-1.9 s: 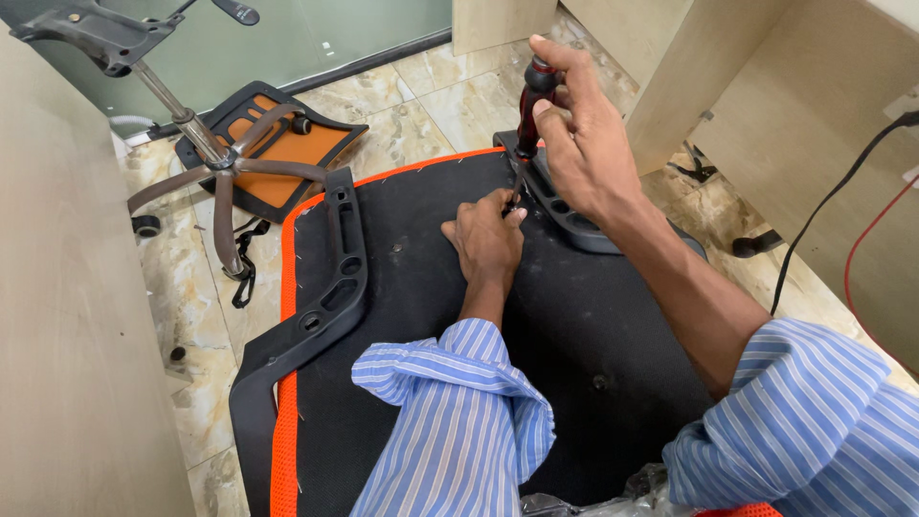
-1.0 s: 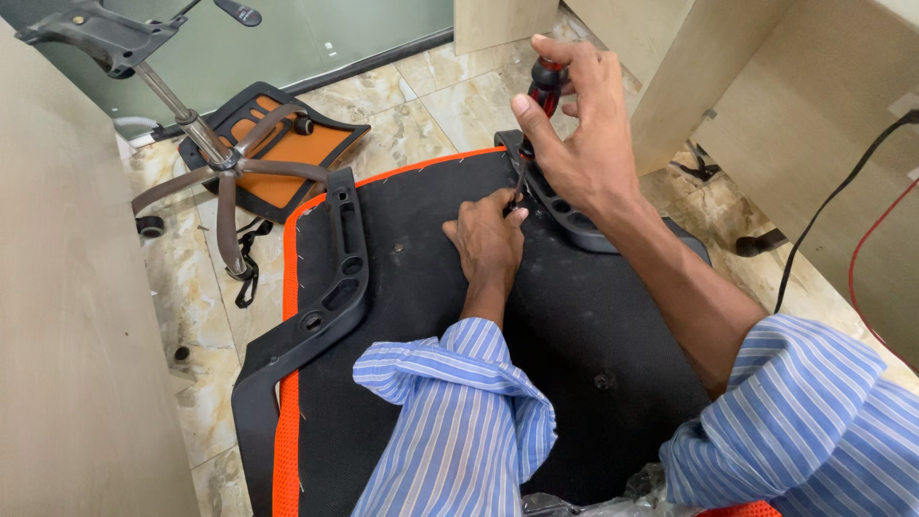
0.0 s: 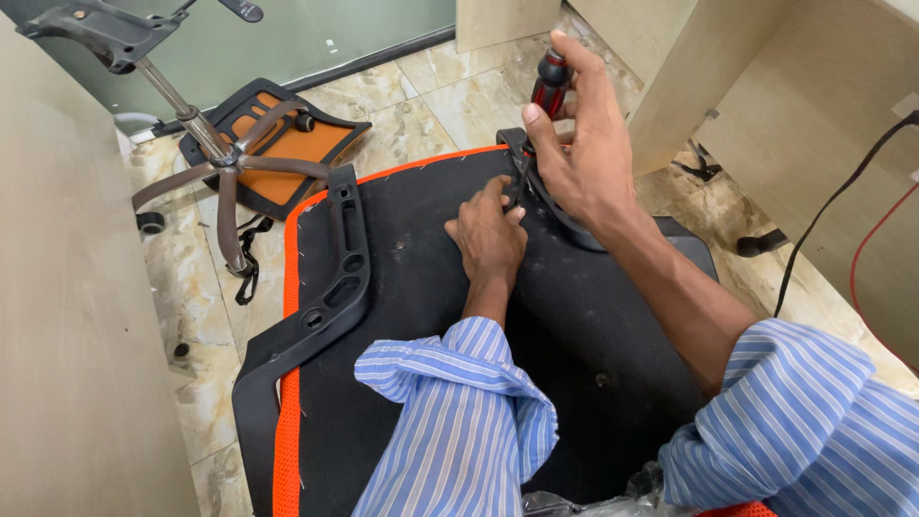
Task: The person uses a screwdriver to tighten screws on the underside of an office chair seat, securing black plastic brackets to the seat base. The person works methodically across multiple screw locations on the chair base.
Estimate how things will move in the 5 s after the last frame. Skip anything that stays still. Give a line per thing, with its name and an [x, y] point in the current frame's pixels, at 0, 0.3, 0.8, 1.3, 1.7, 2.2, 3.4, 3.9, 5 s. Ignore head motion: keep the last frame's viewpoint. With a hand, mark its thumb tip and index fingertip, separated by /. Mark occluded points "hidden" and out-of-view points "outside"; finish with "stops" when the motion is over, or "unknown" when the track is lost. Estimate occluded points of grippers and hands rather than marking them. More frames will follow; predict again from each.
red and black screwdriver: [540, 121] [531, 122] [536, 132] [539, 132] [539, 134] [551, 145] [556, 119] [539, 108] [534, 112]
left hand: [507, 226]/[508, 185] [506, 218]/[515, 196] [522, 211]/[518, 201] [527, 207]/[519, 194] [521, 208]/[517, 194] [534, 206]/[521, 194] [526, 199]/[518, 193] stops
right hand: [533, 109]/[561, 34] [527, 114]/[549, 44] [531, 121]/[553, 46] [535, 126]/[556, 51] [544, 118]/[557, 55] [554, 143]/[580, 80] [569, 121]/[595, 50] [545, 90]/[559, 20] [529, 81]/[542, 25]

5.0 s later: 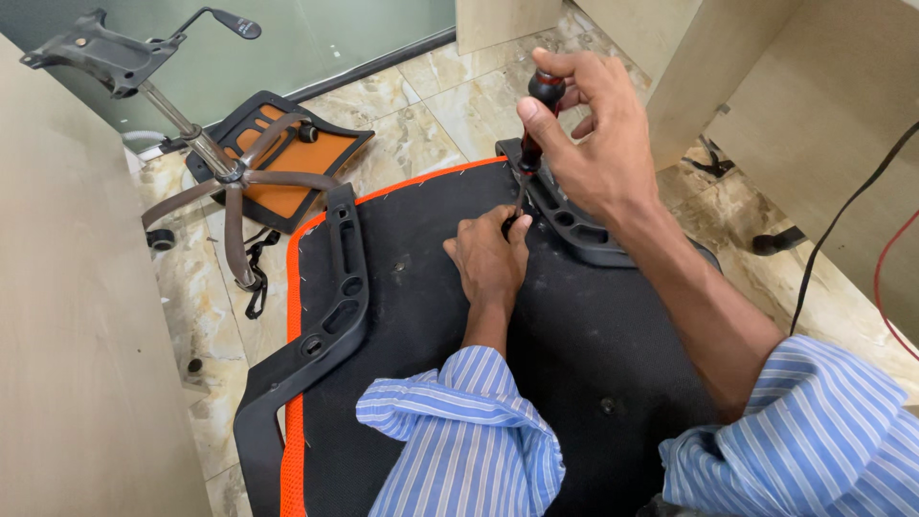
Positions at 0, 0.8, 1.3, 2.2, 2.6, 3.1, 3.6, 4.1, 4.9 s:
right hand: [527, 110]/[538, 53] [527, 124]/[537, 44] [520, 120]/[518, 63] [516, 129]/[525, 55] [518, 131]/[529, 55] [526, 120]/[526, 43] [521, 124]/[519, 45] [512, 125]/[520, 41] [520, 140]/[508, 58]

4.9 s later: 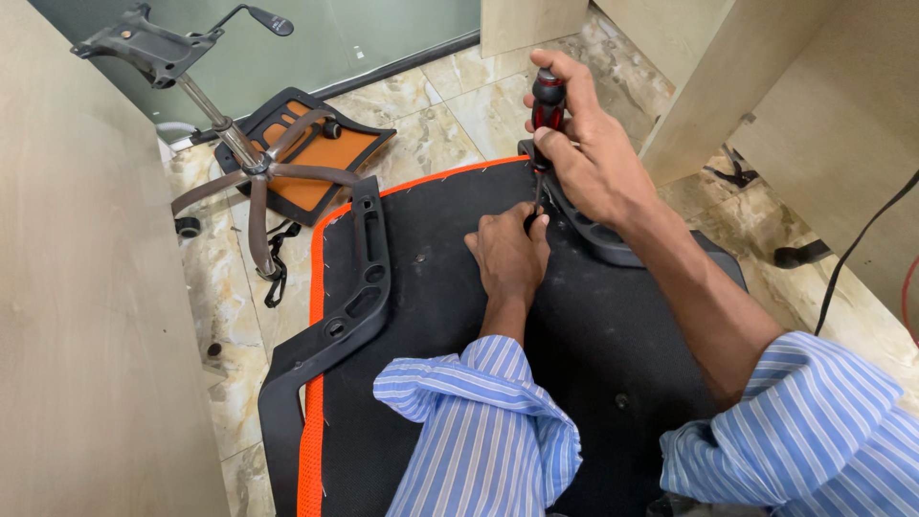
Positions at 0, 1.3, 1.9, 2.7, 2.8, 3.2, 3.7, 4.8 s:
red and black screwdriver: [544, 136] [568, 138] [557, 141] [562, 145] [565, 143] [567, 143] [571, 142] [561, 139]
right hand: [548, 137]/[541, 56] [593, 101]/[592, 41] [550, 128]/[575, 74] [560, 132]/[590, 80] [555, 133]/[590, 81] [565, 126]/[589, 77] [564, 121]/[593, 67] [558, 123]/[573, 60]

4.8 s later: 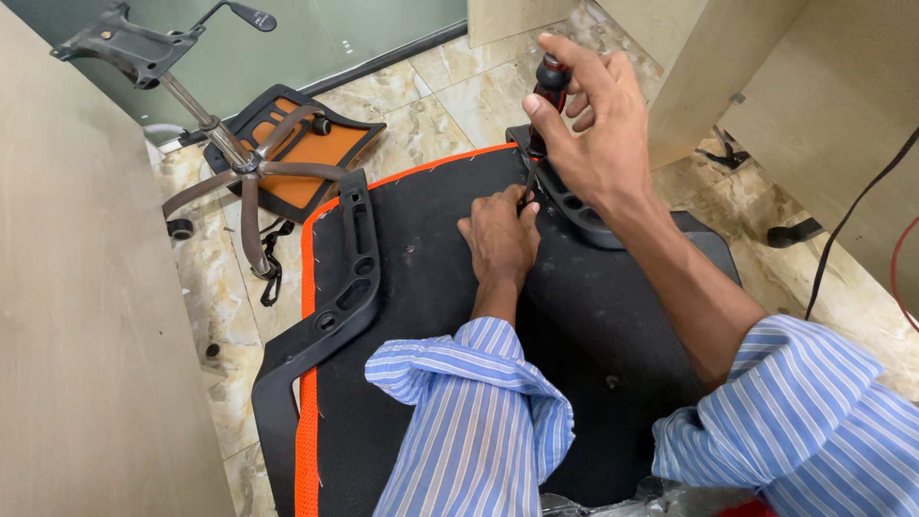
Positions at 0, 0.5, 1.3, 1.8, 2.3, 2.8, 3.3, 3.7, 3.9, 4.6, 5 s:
red and black screwdriver: [541, 124] [537, 123] [544, 123] [526, 123] [540, 126] [525, 132] [546, 125] [542, 126] stops
right hand: [537, 108]/[549, 42] [533, 105]/[539, 25] [547, 91]/[550, 40] [517, 124]/[525, 45] [539, 94]/[552, 48] [518, 122]/[521, 55] [552, 90]/[573, 57] [525, 104]/[570, 56] [530, 104]/[556, 55] [528, 106]/[546, 59] [526, 123]/[531, 54]

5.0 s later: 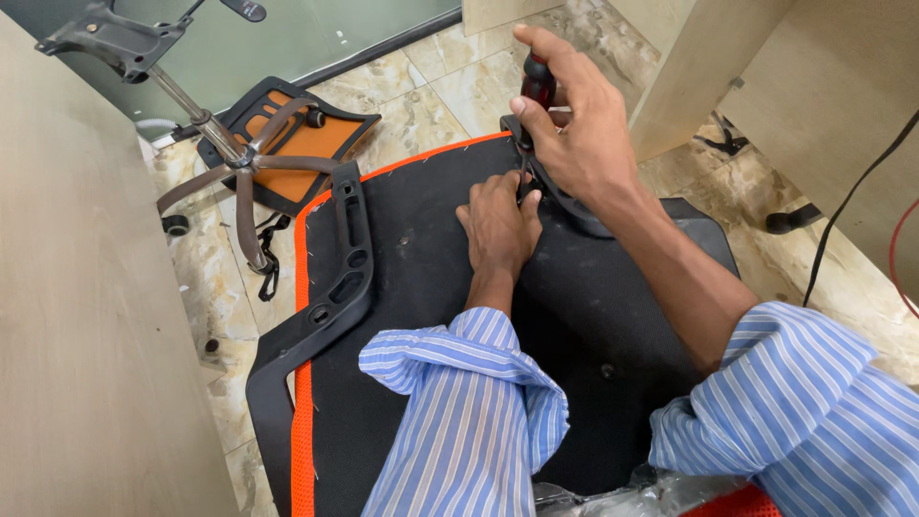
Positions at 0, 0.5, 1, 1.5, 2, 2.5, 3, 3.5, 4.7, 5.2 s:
left hand: [533, 199]/[523, 179] [513, 206]/[522, 180] [517, 195]/[521, 183] [525, 187]/[518, 189] [528, 192]/[516, 172] [511, 208]/[515, 165] [520, 187]/[515, 168] [525, 195]/[515, 154] [510, 207]/[519, 163] [513, 194]/[516, 176]
right hand: [520, 107]/[525, 34] [521, 107]/[531, 40] [519, 112]/[533, 39] [524, 98]/[527, 21] [525, 100]/[519, 14] [507, 110]/[515, 31] [501, 117]/[524, 32] [513, 112]/[517, 39] [509, 119]/[520, 39] [500, 128]/[528, 38]

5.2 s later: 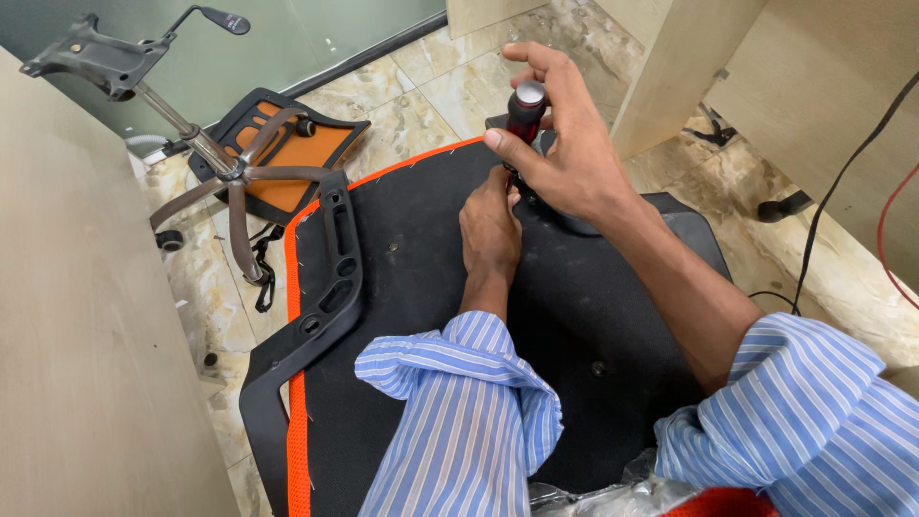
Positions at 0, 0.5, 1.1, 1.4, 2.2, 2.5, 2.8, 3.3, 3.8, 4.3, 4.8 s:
red and black screwdriver: [520, 132] [498, 130] [515, 122] [520, 120] [526, 118] [518, 110] [531, 113] [519, 118] [506, 118] [432, 166] [388, 200]
left hand: [506, 201]/[509, 183] [507, 215]/[506, 169] [521, 193]/[514, 182] [502, 203]/[511, 186] [503, 212]/[514, 192] [507, 214]/[514, 186] [503, 217]/[514, 193] [505, 219]/[514, 194] [507, 200]/[514, 187] [459, 217]/[463, 218] [419, 253]/[426, 246]
right hand: [488, 139]/[512, 50] [507, 131]/[498, 64] [496, 125]/[497, 53] [511, 123]/[509, 51] [516, 124]/[525, 59] [503, 126]/[520, 53] [517, 111]/[535, 39] [510, 121]/[516, 43] [499, 128]/[494, 55] [418, 171]/[422, 95] [372, 216]/[372, 129]

